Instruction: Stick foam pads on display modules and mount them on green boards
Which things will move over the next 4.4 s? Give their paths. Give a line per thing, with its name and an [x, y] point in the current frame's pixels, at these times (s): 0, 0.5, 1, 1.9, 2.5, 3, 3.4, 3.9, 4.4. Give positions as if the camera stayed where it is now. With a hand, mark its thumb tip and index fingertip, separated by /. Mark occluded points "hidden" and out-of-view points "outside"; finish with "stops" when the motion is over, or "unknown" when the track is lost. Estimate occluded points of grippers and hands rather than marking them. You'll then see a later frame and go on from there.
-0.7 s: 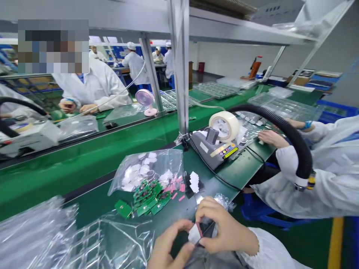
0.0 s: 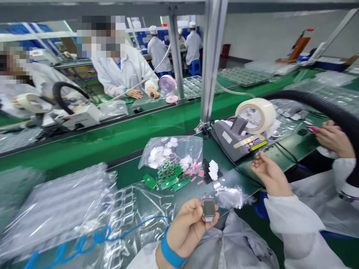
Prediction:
small display module with white backing: [209, 208] [202, 206] [199, 205] [153, 211] [158, 206] [169, 215] [170, 218] hidden hidden
green circuit board: hidden hidden hidden hidden [168, 188] [122, 247] [125, 254] [119, 255] [119, 251]
left hand: [204, 209]/[205, 211] [197, 206]/[196, 212] [194, 205]/[193, 214] [150, 215]/[150, 216] [156, 211]/[158, 202] [176, 226]/[156, 189] [180, 233]/[157, 191] [180, 235]/[155, 193] [180, 230]/[157, 192]
right hand: [259, 151]/[256, 155] [206, 201]/[211, 208] [201, 200]/[206, 207] [176, 174]/[177, 174] [177, 172]/[178, 172] [185, 222]/[180, 221] [188, 228]/[183, 230] [186, 223]/[176, 229] [182, 223]/[171, 231]

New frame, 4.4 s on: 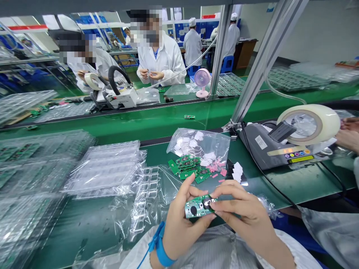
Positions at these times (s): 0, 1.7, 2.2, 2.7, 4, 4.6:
green circuit board: [200, 206] [163, 122] [155, 120] [149, 123] stops
clear plastic display frame: hidden hidden hidden hidden [192, 217] [216, 198]
left hand: [211, 213]/[195, 173] [164, 122]/[162, 121] [157, 119]/[155, 118] [155, 151]/[155, 148] [193, 227]/[190, 218] [216, 185]/[213, 184]

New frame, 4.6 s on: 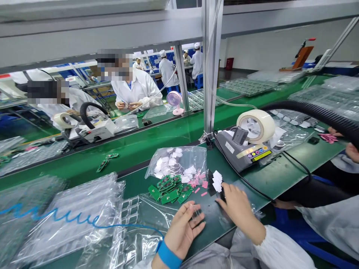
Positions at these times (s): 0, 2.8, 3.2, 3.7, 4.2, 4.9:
clear plastic display frame: [196, 218] [188, 221] [180, 220] [189, 218] [194, 220] [201, 218]
dark display panel: hidden [203, 205] [192, 204] [198, 206] [202, 204] [206, 201]
crumpled silvery protective film: hidden hidden [213, 203] [217, 202] [217, 204] [224, 207]
left hand: [194, 204]/[193, 203] [190, 227]/[203, 221] [167, 231]/[188, 218] [190, 229]/[198, 216] [189, 219]/[201, 211] [195, 210]/[207, 209]
right hand: [218, 195]/[220, 187] [205, 199]/[203, 181] [201, 199]/[202, 202] [204, 200]/[207, 206] [208, 203]/[211, 211] [214, 215]/[210, 194]

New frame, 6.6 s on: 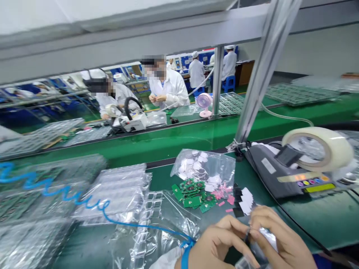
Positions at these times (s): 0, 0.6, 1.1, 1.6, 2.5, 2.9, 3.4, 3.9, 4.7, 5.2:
clear plastic display frame: hidden hidden [217, 225] [236, 246] [235, 232] [229, 223] [204, 213] [213, 230] [233, 256] [224, 244]
dark display panel: [247, 236] [239, 224] [232, 215] [254, 236] [237, 231] [229, 223] [204, 213] [213, 230] [233, 256] [224, 244]
pink foam strip: hidden hidden hidden hidden hidden hidden hidden hidden [230, 244] [221, 234]
crumpled silvery protective film: [266, 238] [261, 235] [258, 233] [275, 242] [264, 244] [256, 237] hidden hidden hidden hidden

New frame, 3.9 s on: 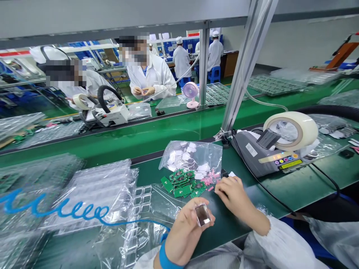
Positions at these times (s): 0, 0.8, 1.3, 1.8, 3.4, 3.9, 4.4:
clear plastic display frame: [203, 215] [223, 235] [214, 226] [210, 217] hidden [222, 232] [227, 232]
dark display panel: [203, 215] [223, 235] [214, 226] [210, 217] hidden [222, 233] [227, 233]
pink foam strip: hidden [219, 225] [211, 217] [206, 209] hidden [221, 227] [223, 221]
left hand: [196, 209]/[208, 204] [221, 230]/[223, 232] [209, 222]/[217, 219] [205, 216]/[214, 210] unknown
right hand: [217, 189]/[218, 195] [222, 218]/[223, 226] [241, 186]/[241, 191] [227, 195]/[224, 191] unknown

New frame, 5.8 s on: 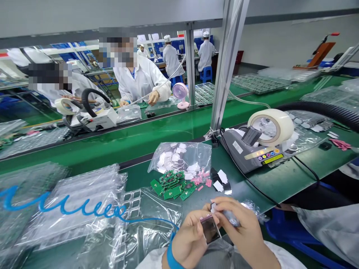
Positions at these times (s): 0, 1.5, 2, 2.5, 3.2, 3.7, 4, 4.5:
clear plastic display frame: [210, 229] hidden hidden [189, 227] [216, 237] [216, 232] [217, 234] [214, 250]
dark display panel: [210, 229] hidden hidden [189, 229] [216, 238] [214, 233] hidden hidden
pink foam strip: [206, 218] hidden hidden [185, 217] [212, 223] hidden hidden hidden
white backing pad: hidden hidden hidden [204, 213] [243, 203] [220, 228] [218, 232] [214, 248]

